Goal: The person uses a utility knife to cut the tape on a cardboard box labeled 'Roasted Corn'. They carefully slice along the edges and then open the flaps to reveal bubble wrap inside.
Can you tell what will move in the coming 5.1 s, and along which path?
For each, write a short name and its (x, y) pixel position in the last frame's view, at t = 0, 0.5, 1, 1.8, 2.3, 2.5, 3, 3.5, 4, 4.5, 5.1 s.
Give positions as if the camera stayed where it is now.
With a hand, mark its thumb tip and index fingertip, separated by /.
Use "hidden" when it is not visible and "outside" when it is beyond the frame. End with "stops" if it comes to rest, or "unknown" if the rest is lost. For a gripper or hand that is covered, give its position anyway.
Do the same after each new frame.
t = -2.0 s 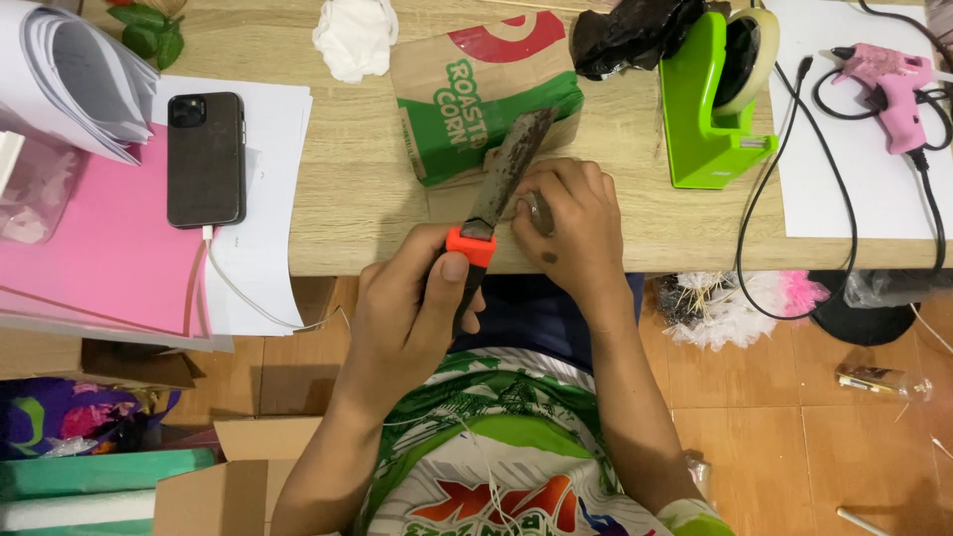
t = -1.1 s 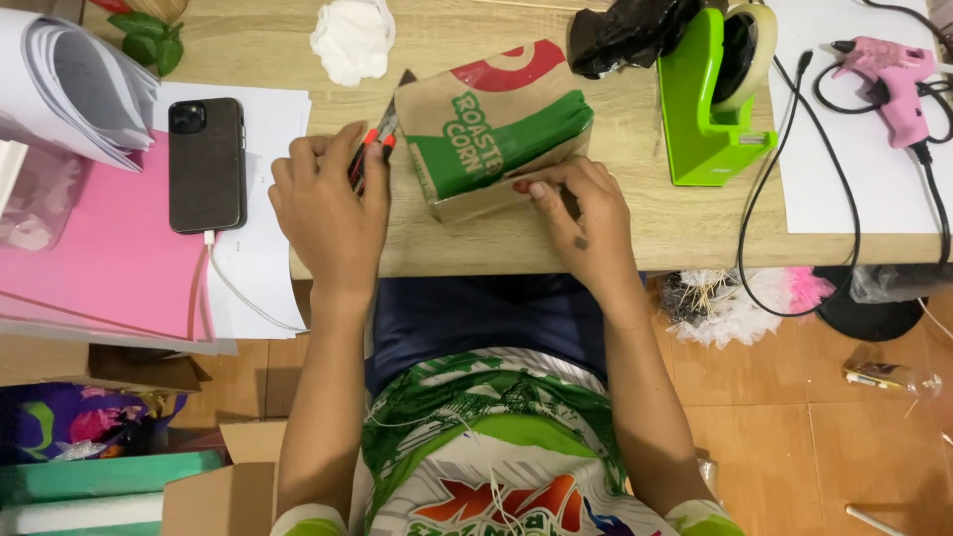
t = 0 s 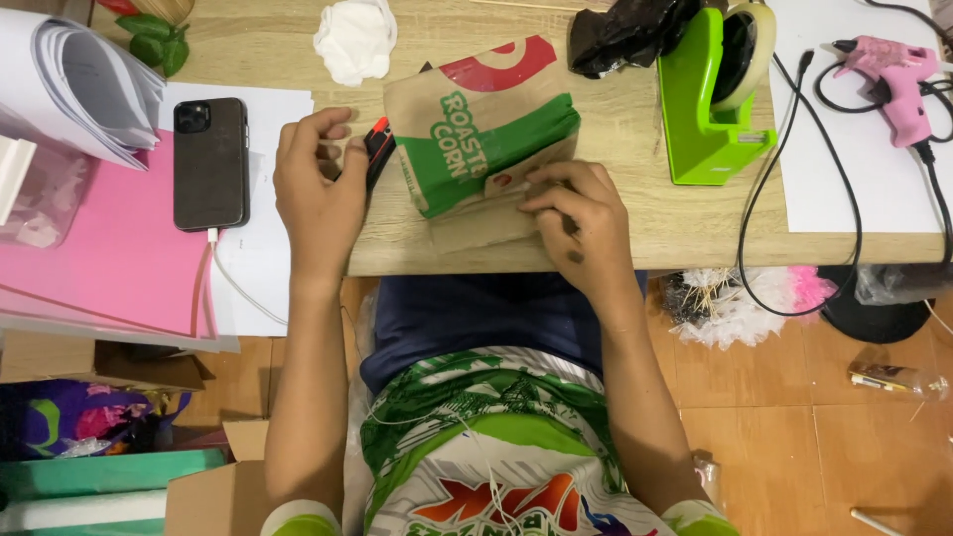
red and black utility knife: (378, 141) (379, 141) (359, 163) stops
Roasted Corn cardboard box: (482, 134) (484, 133) (484, 124) (490, 130) (491, 129) (489, 128) (527, 109) (547, 117) (547, 113) (548, 119) (544, 121)
left hand: (357, 146)/(349, 117) (360, 137)/(375, 123) (465, 193)/(482, 180) (504, 206)/(492, 193) (499, 193)/(489, 199) (492, 189)/(481, 196) (490, 161)/(474, 135) (492, 159)/(470, 84) (550, 225)/(482, 88) (531, 218)/(487, 102) (530, 216)/(493, 160)
right hand: (546, 199)/(522, 209) (527, 218)/(525, 218) (530, 219)/(522, 211) (543, 187)/(553, 164) (566, 177)/(575, 181) (582, 181)/(586, 173) (579, 201)/(586, 158) (575, 215)/(565, 179) (579, 214)/(559, 184) (590, 233)/(560, 194) (604, 202)/(582, 195)

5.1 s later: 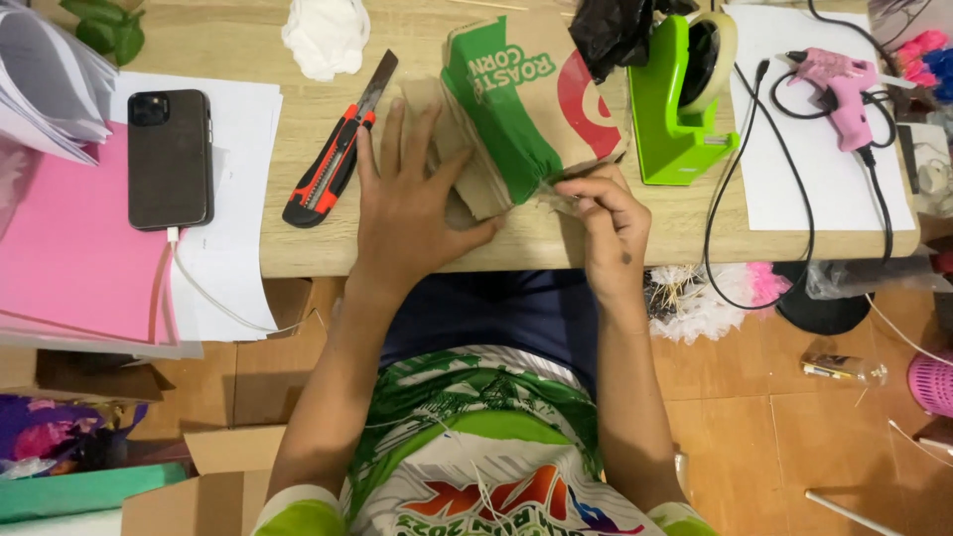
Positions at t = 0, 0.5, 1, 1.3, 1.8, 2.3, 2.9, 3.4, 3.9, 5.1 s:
Roasted Corn cardboard box: (521, 116) (502, 104) (490, 104) (489, 108) (487, 114) (484, 118) (501, 122) (500, 130) (497, 121) (492, 135)
left hand: (508, 210)/(470, 154) (502, 236)/(470, 171) (486, 229)/(467, 173) (428, 213)/(440, 168) (429, 152)/(393, 104) (417, 149)/(392, 116) (406, 169)/(403, 120) (471, 187)/(435, 136) (454, 171)/(419, 144) (440, 128)/(394, 121)
right hand: (580, 197)/(559, 190) (555, 187)/(590, 189) (515, 202)/(503, 184) (515, 201)/(505, 189) (527, 203)/(512, 207) (541, 195)/(574, 149) (548, 196)/(583, 146) (552, 197)/(589, 145) (542, 184)/(645, 156) (527, 181)/(571, 187)

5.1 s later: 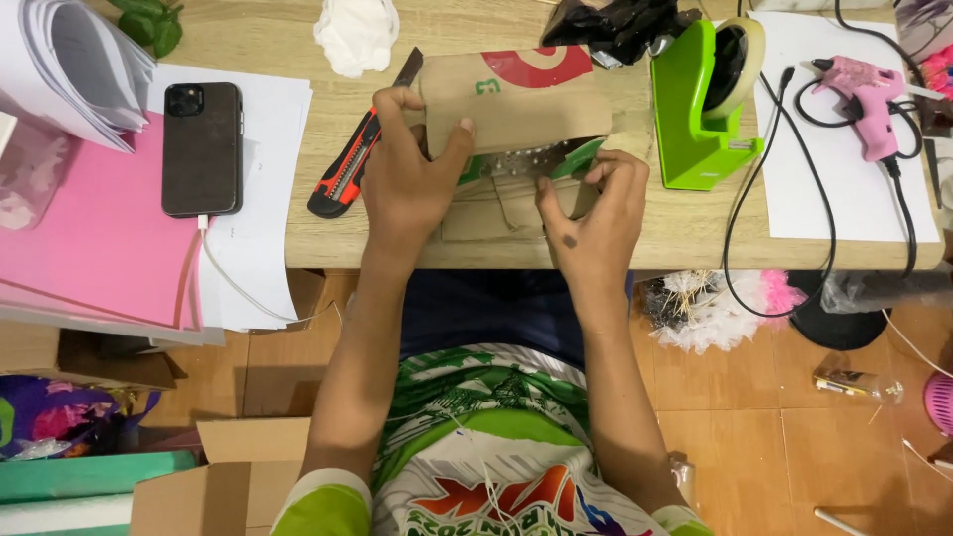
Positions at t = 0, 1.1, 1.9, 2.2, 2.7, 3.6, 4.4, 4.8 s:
Roasted Corn cardboard box: (515, 134) (526, 134) (526, 133) (524, 131) (524, 128) (516, 138) (534, 123) (526, 125)
left hand: (465, 125)/(420, 117) (493, 173)/(439, 96) (473, 169)/(435, 90) (484, 152)/(432, 89) (486, 164)/(423, 83) (473, 185)/(412, 90) (442, 195)/(442, 118) (438, 198)/(441, 148)
right hand: (548, 181)/(591, 187) (623, 199)/(631, 167) (611, 208)/(622, 172) (606, 211)/(619, 171) (601, 210)/(615, 171) (604, 217)/(616, 176) (616, 186)/(649, 140) (567, 196)/(622, 135)

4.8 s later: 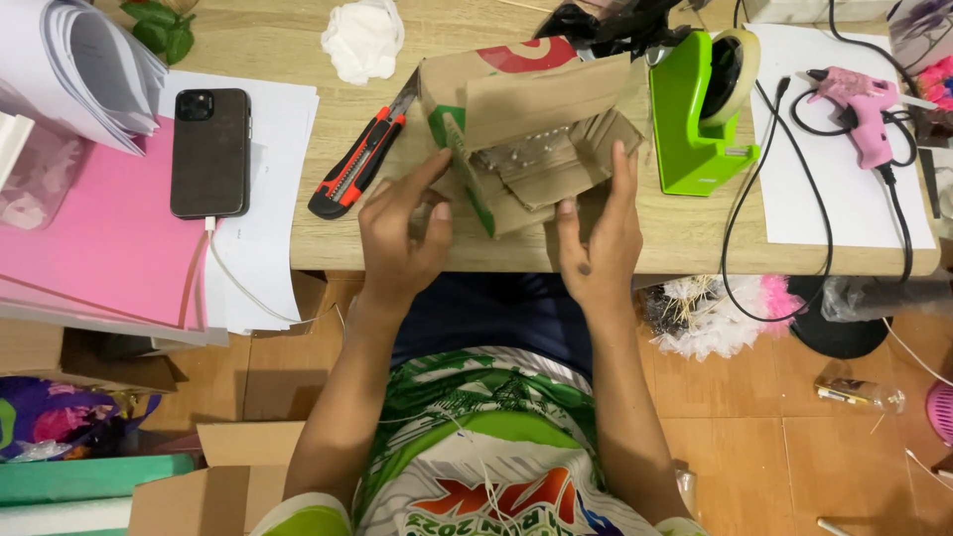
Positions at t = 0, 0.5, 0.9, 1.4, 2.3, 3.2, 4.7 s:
red and black utility knife: (368, 144) (368, 144) (368, 144) (368, 144) (368, 144) (379, 125) (365, 163)
Roasted Corn cardboard box: (527, 134) (550, 141) (551, 145) (532, 114) (535, 115) (516, 104) (484, 129)
left hand: (442, 204)/(445, 156) (476, 213)/(449, 162) (492, 188)/(446, 163) (467, 154)/(448, 122) (407, 157)/(407, 131) (379, 157)/(374, 128) (373, 221)/(314, 158)
right hand: (567, 203)/(621, 144) (605, 200)/(703, 154) (598, 179)/(663, 111) (589, 172)/(635, 113) (571, 188)/(576, 155) (523, 177)/(528, 139) (424, 243)/(391, 211)

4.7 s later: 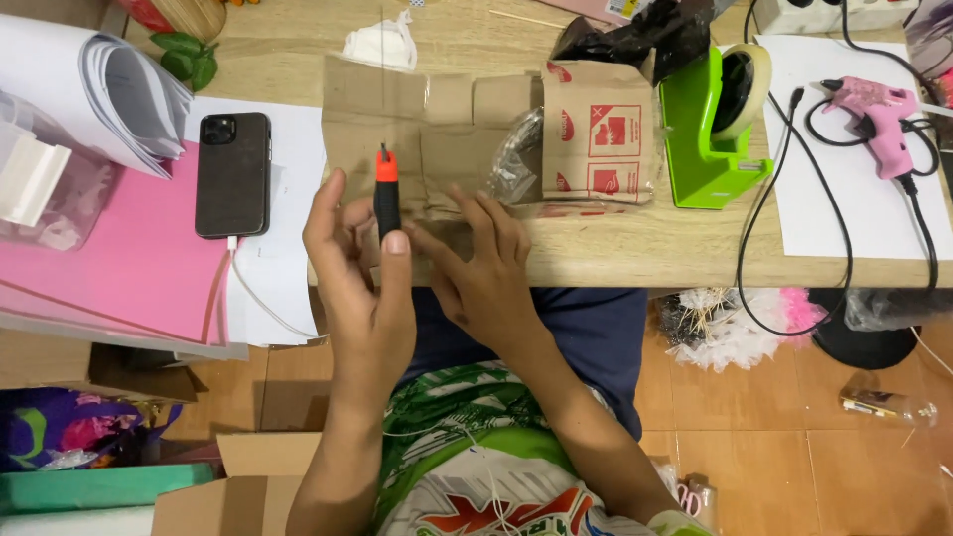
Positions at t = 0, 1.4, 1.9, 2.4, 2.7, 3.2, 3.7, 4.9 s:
red and black utility knife: (387, 186) (398, 168) (453, 150) (466, 150) (422, 118) (439, 136) (447, 143) (456, 143)
Roasted Corn cardboard box: (499, 146) (509, 139) (510, 143) (509, 150) (479, 125) (444, 115) (431, 109) (494, 140)
left hand: (393, 240)/(337, 180) (381, 182)/(379, 164) (432, 161)/(436, 143) (441, 159)/(444, 142) (390, 142)/(386, 121) (412, 153)/(414, 137) (432, 154)/(432, 142) (438, 152)/(441, 142)
right hand: (441, 257)/(409, 227) (451, 242)/(453, 235) (508, 228)/(506, 195) (555, 260)/(548, 241) (501, 271)/(501, 239) (491, 233)/(487, 197) (479, 206)/(476, 153) (699, 193)/(703, 183)

